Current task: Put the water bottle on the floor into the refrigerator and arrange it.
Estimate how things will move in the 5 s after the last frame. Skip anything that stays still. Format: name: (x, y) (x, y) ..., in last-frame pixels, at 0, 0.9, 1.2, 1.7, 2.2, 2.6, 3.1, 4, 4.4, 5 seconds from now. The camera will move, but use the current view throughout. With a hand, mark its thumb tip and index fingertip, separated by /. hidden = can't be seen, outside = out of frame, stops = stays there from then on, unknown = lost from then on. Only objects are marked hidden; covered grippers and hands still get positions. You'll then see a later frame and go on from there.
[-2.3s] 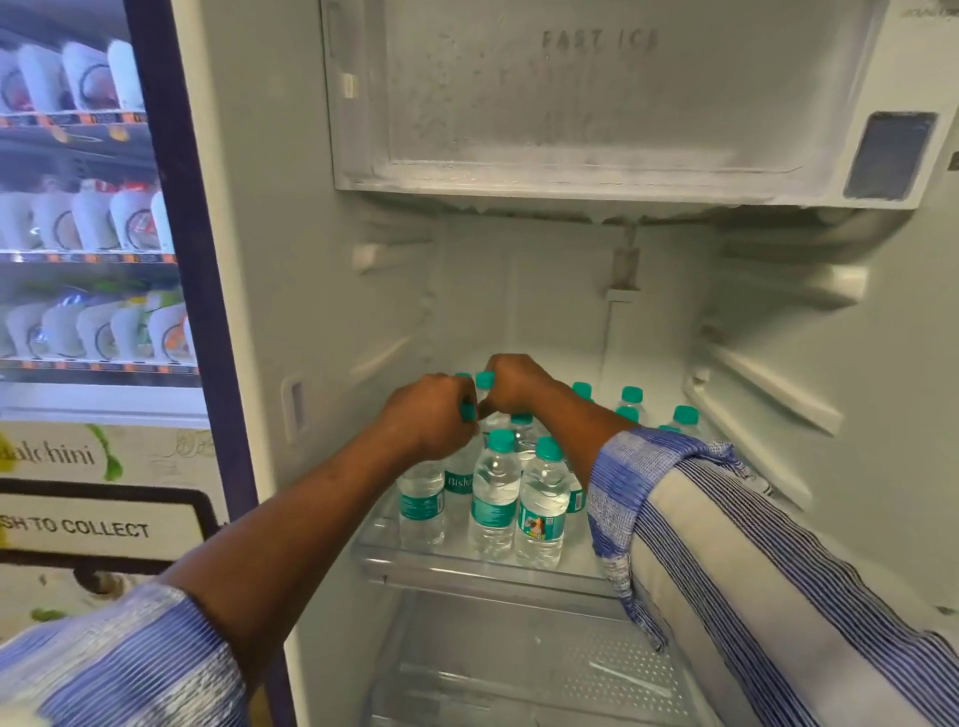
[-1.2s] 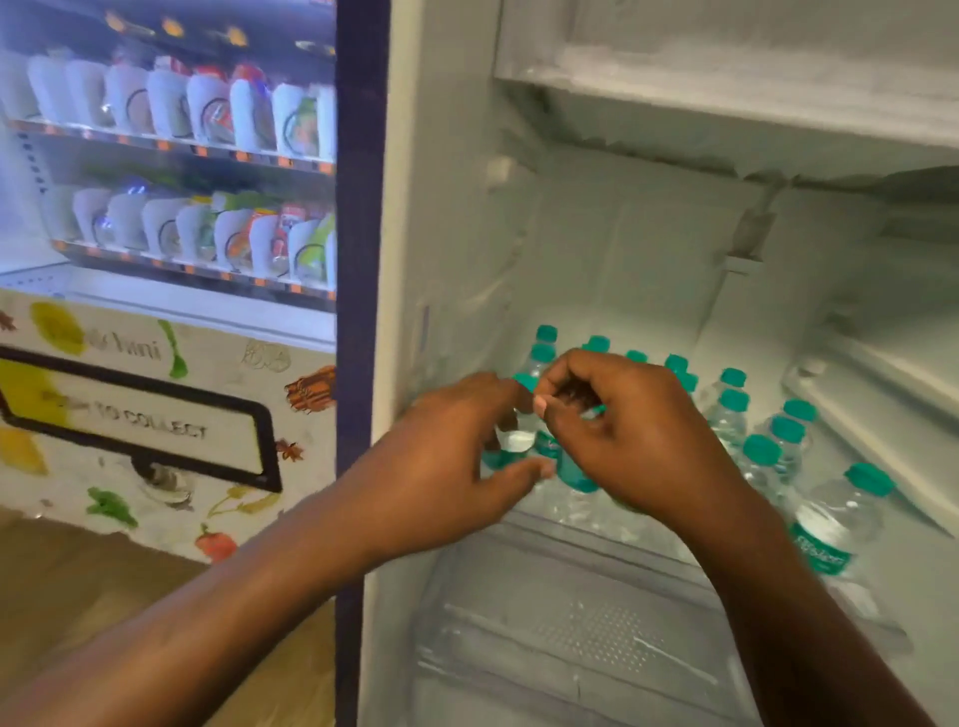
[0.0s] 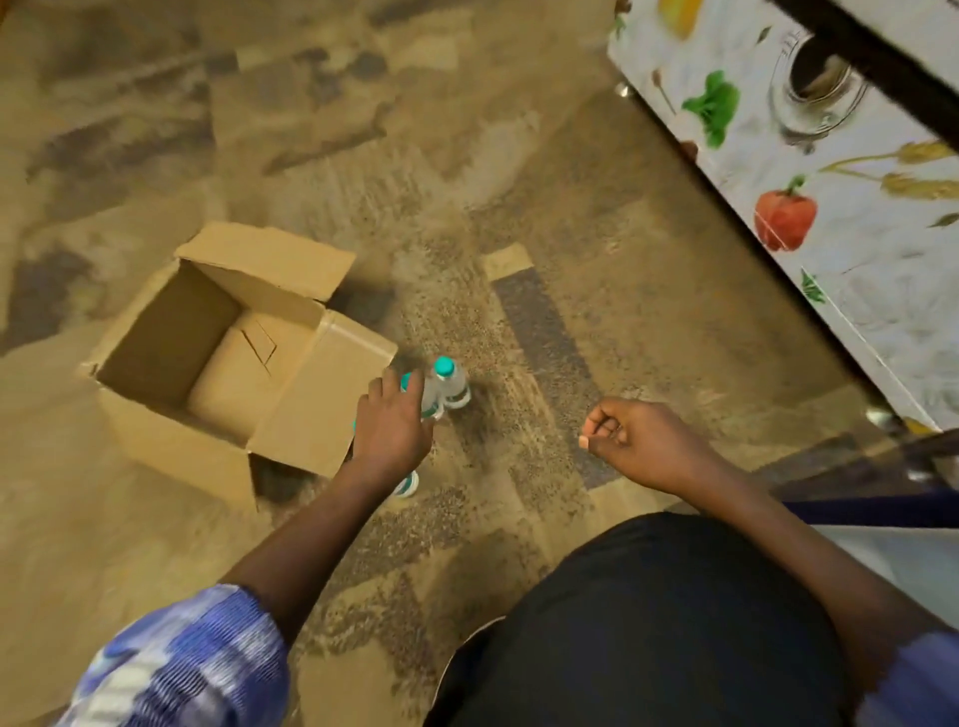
small water bottle with teal cap: (424, 397) (582, 434) (598, 449) (710, 454) hidden hidden hidden hidden hidden hidden
small water bottle with teal cap: (451, 384) (451, 384) (503, 407) (563, 434) hidden hidden hidden hidden hidden hidden
left hand: (427, 422)/(415, 376) (584, 414)/(572, 394) (418, 403)/(418, 370) (557, 412)/(547, 386) unknown
right hand: (582, 442)/(587, 441) (558, 468)/(571, 422) (576, 475)/(592, 416) (670, 475)/(704, 421) outside unknown

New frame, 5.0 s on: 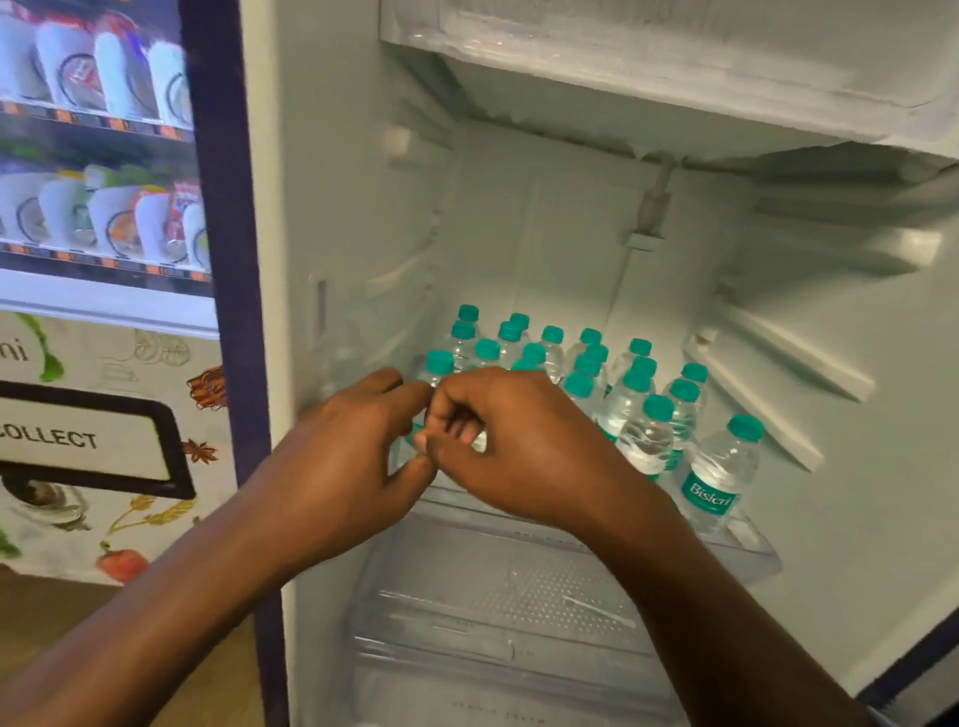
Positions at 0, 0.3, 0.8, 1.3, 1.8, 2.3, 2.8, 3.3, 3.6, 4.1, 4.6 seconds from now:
small water bottle with teal cap: outside outside outside outside outside outside outside hidden hidden outside (835, 320)
small water bottle with teal cap: hidden hidden hidden hidden hidden outside outside hidden hidden hidden (680, 165)
left hand: (446, 456)/(452, 432) (189, 632)/(195, 620) outside outside outside outside outside unknown
right hand: (421, 436)/(430, 438) (181, 619)/(200, 602) outside outside outside outside outside unknown

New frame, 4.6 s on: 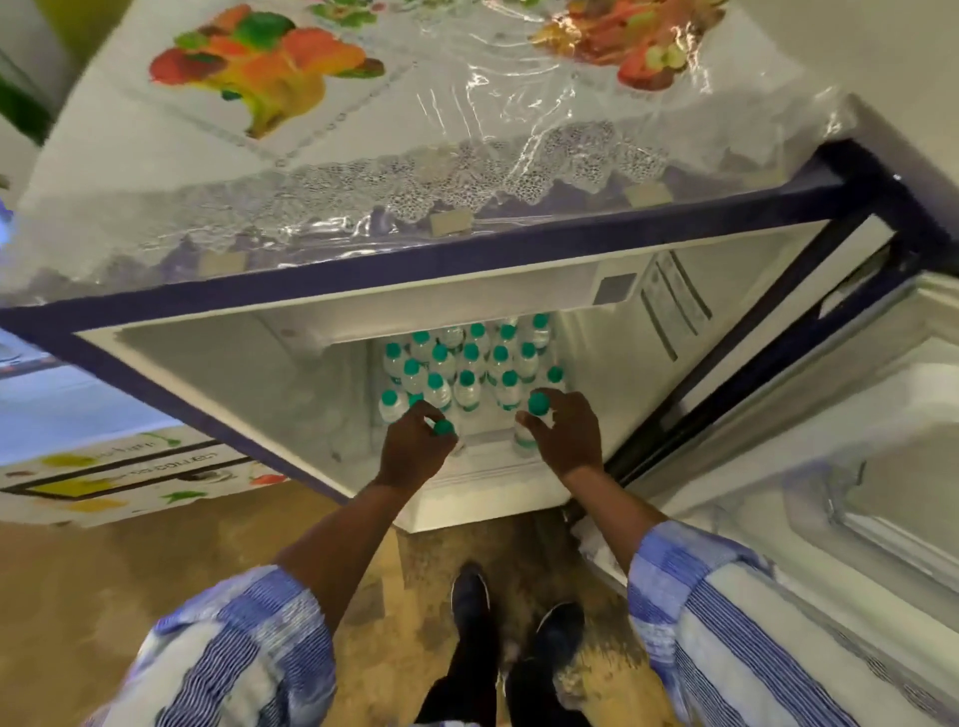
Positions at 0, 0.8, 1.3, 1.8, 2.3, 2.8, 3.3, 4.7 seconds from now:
small water bottle with teal cap: (530, 421) (554, 334) (555, 341) (553, 346) stops
small water bottle with teal cap: (447, 436) (480, 388) (491, 394) (475, 392) (483, 392) (474, 393) (473, 392) (472, 407)
left hand: (455, 433)/(441, 426) (487, 397)/(479, 378) (492, 402)/(493, 384) (476, 396)/(472, 377) (480, 393)/(477, 376) (501, 378)/(497, 360) (466, 391)/(471, 368) (394, 423)/(390, 404)
right hand: (519, 417)/(538, 398) (547, 329)/(564, 321) (552, 343)/(558, 335) (518, 353)/(527, 339) (538, 395)/(533, 384) (490, 382)/(501, 359) (487, 389)/(499, 376) (567, 400)/(571, 390)

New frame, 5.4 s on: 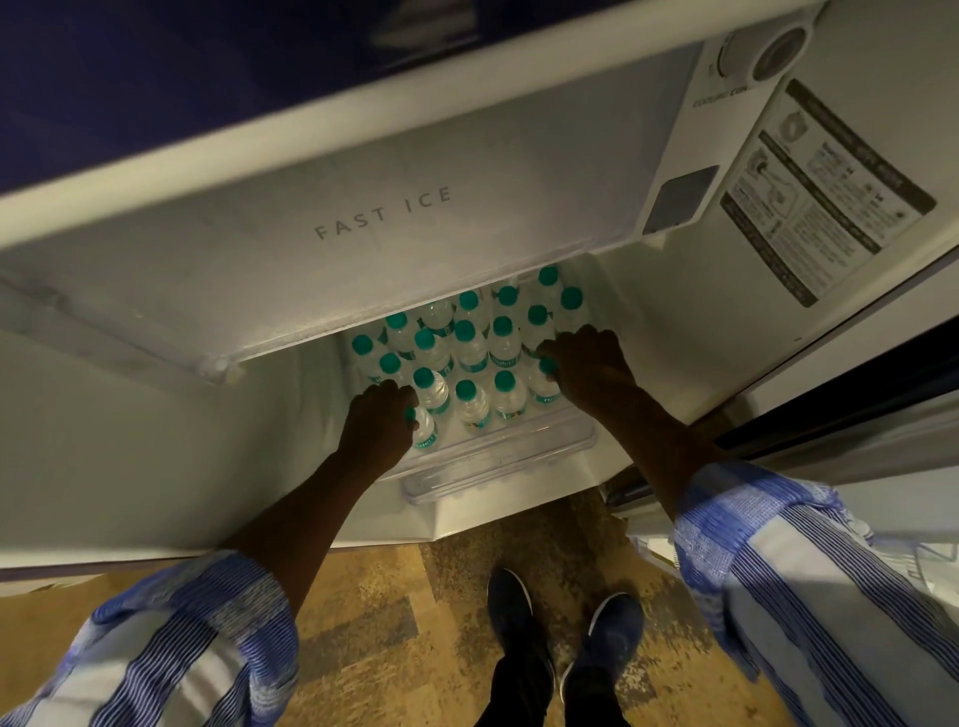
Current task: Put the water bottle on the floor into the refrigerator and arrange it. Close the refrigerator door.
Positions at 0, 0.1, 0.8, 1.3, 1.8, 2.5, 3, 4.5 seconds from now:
purple refrigerator door: (877, 487) (877, 487) (877, 487) (877, 487) (877, 487) (877, 487) (877, 487) outside
left hand: (417, 425)/(406, 405) (415, 428)/(408, 407) (429, 390)/(419, 357) (401, 376)/(396, 353) (391, 382)/(378, 366) (427, 473)/(402, 421) outside/(461, 615) outside
right hand: (550, 374)/(544, 348) (557, 382)/(551, 357) (499, 395)/(506, 355) (505, 410)/(513, 369) (505, 410)/(510, 364) (521, 469)/(536, 398) outside/(768, 711) unknown

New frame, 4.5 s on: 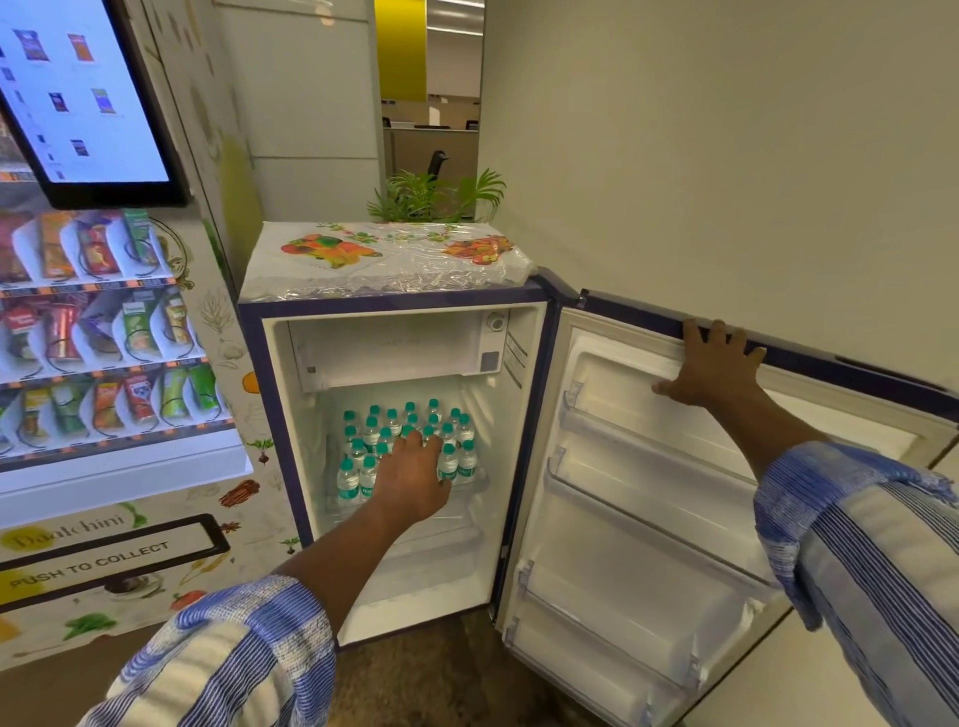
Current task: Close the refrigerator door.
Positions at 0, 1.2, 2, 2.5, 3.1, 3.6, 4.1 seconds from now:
purple refrigerator door: (682, 510) (599, 546) (448, 527) (411, 500) (419, 465) (424, 455) (425, 452)
left hand: (450, 477)/(438, 438) (446, 475)/(436, 430) (337, 398)/(325, 378) (302, 298)/(301, 283) (333, 336)/(283, 279) (331, 327)/(283, 274) (328, 321)/(281, 281)
right hand: (652, 388)/(692, 324) (546, 443)/(595, 378) (392, 368)/(451, 372) (342, 341)/(381, 312) (331, 316)/(356, 284) (328, 316)/(355, 282) (335, 328)/(355, 285)

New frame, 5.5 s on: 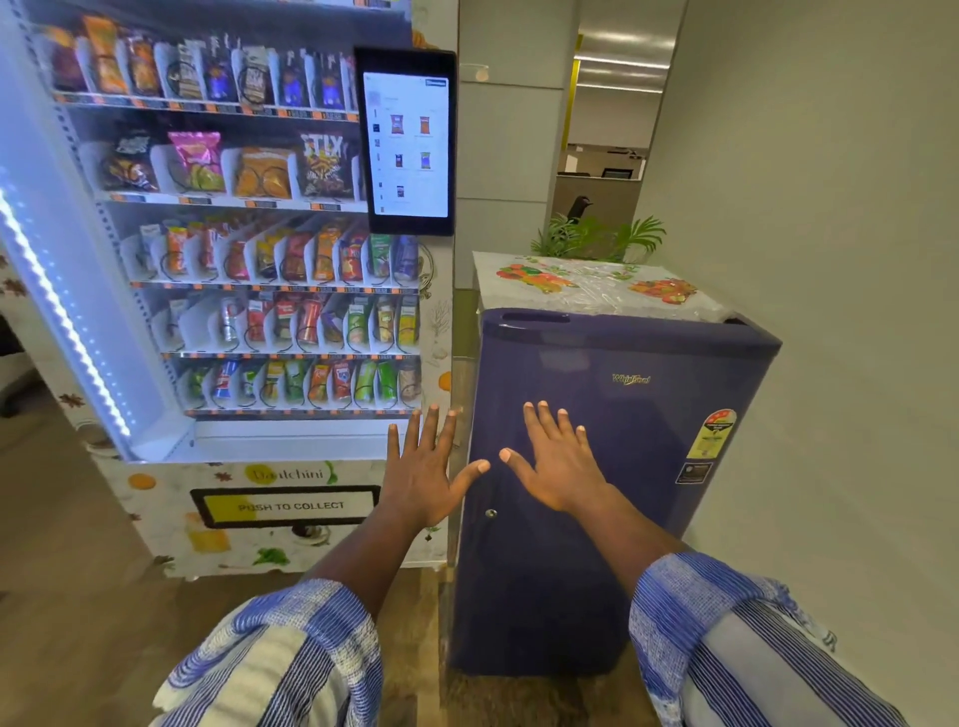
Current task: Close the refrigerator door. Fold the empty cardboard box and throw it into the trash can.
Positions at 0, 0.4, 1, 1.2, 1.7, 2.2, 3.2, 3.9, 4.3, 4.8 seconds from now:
left hand: (480, 460)/(449, 409) (484, 550)/(435, 489) outside outside outside outside outside outside outside outside
right hand: (506, 449)/(532, 402) (515, 534)/(536, 470) outside/(424, 668) outside outside outside outside outside outside outside

